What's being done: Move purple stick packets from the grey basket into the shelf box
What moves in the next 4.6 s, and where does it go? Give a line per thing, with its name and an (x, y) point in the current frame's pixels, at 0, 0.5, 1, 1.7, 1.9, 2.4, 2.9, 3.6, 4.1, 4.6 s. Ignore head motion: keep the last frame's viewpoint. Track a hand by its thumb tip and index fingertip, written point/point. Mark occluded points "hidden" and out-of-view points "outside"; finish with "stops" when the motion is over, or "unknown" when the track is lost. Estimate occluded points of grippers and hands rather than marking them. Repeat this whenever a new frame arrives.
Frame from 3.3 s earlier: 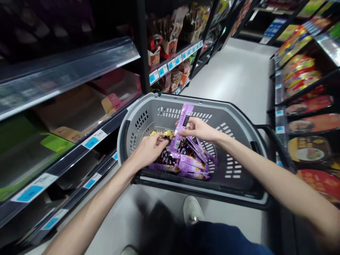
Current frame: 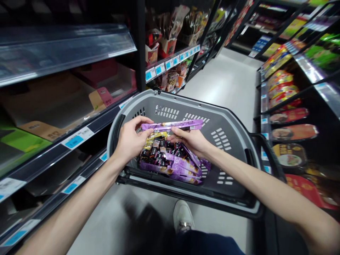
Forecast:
left hand: (152, 130)/(153, 124) (151, 131)/(152, 125) (151, 131)/(152, 126) (151, 131)/(153, 126) (151, 132)/(153, 126) (152, 132)/(153, 125) (151, 132)/(154, 126) (153, 133)/(155, 126) (158, 134)/(160, 130) (159, 132)/(161, 131)
right hand: (172, 129)/(169, 130) (171, 129)/(169, 130) (172, 130)/(168, 131) (171, 131)/(169, 131) (171, 130)/(169, 131) (171, 130)/(168, 129) (171, 130)/(168, 129) (172, 130)/(170, 130) (178, 132)/(175, 121) (176, 126)/(176, 122)

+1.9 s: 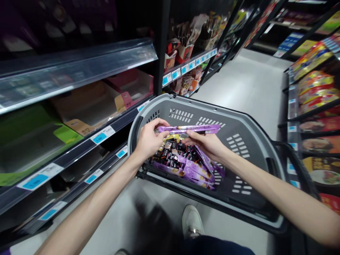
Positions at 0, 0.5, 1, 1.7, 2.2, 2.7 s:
left hand: (167, 132)/(170, 127) (168, 133)/(169, 127) (167, 133)/(170, 127) (169, 134)/(171, 128) (173, 135)/(176, 132) (175, 133)/(177, 132)
right hand: (187, 132)/(184, 132) (187, 132)/(183, 131) (187, 132)/(183, 131) (187, 132)/(185, 132) (194, 134)/(191, 123) (192, 128)/(191, 125)

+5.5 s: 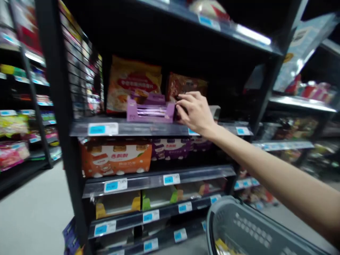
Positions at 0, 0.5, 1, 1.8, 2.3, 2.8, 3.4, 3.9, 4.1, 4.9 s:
purple stick packet: hidden hidden hidden outside (281, 254) (279, 242) (286, 252) (285, 253) (286, 253) outside
left hand: outside outside outside outside outside/(271, 247) (265, 248)/(267, 244) outside/(273, 253) outside/(275, 254) outside/(276, 254) outside
right hand: (179, 109)/(174, 109) outside outside outside (296, 248)/(293, 244) (301, 246)/(300, 245) (300, 244)/(302, 251) (299, 245)/(301, 251) (299, 246)/(299, 250) (300, 245)/(298, 254)

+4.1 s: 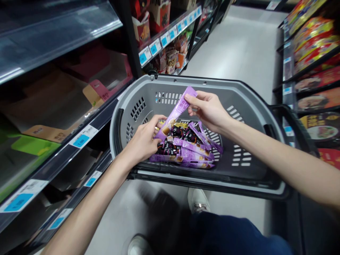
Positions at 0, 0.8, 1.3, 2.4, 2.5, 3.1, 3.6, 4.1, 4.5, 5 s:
left hand: (159, 139)/(169, 121) (164, 143)/(171, 127) (163, 144)/(172, 128) (162, 146)/(172, 127) (162, 146)/(172, 127) (162, 147)/(171, 127) (167, 147)/(173, 127) stops
right hand: (185, 97)/(185, 101) (185, 96)/(184, 106) (184, 97)/(183, 108) (183, 100)/(182, 109) (183, 100)/(182, 109) (183, 100)/(181, 109) (182, 101)/(181, 110) (182, 102)/(180, 111) (181, 110)/(177, 110) (177, 121)/(175, 117)

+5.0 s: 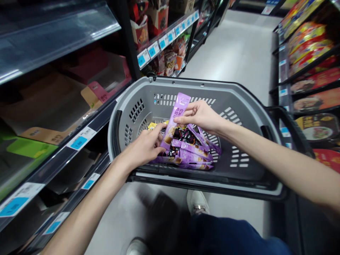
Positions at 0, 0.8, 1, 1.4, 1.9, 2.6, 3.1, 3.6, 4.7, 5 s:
purple stick packet: (175, 120) (174, 115) (175, 112) (174, 115) (173, 115) (171, 118) (169, 107) (168, 105) stops
left hand: (164, 148)/(172, 127) (166, 133)/(167, 123) (168, 134)/(164, 128) (169, 139)/(163, 136) (166, 139)/(164, 135) (164, 135)/(171, 124) (153, 117)/(149, 109) (139, 108)/(139, 104) (143, 108)/(150, 112) (142, 108)/(147, 113)
right hand: (175, 122)/(173, 119) (177, 119)/(170, 117) (174, 129)/(170, 123) (171, 133)/(174, 129) (175, 138)/(166, 124) (172, 121)/(176, 124) (177, 107)/(175, 113) (176, 110)/(175, 111) (180, 106)/(176, 108) (180, 105)/(177, 108)

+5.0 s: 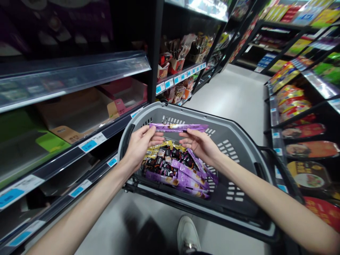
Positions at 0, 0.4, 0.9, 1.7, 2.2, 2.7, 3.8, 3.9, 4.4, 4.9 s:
purple stick packet: (178, 127) (177, 126) (179, 125) (183, 131) stops
left hand: (157, 127)/(160, 131) (158, 128)/(160, 131) (158, 126)/(160, 131) (163, 132)/(163, 134) (165, 131)/(164, 135) (166, 139)/(163, 134) (166, 137)/(164, 137) stops
right hand: (188, 130)/(184, 132) (189, 129)/(187, 131) (190, 127)/(188, 138) (186, 133)/(184, 138) (184, 134)/(188, 144) (183, 137)/(187, 142) (183, 135)/(183, 142) stops

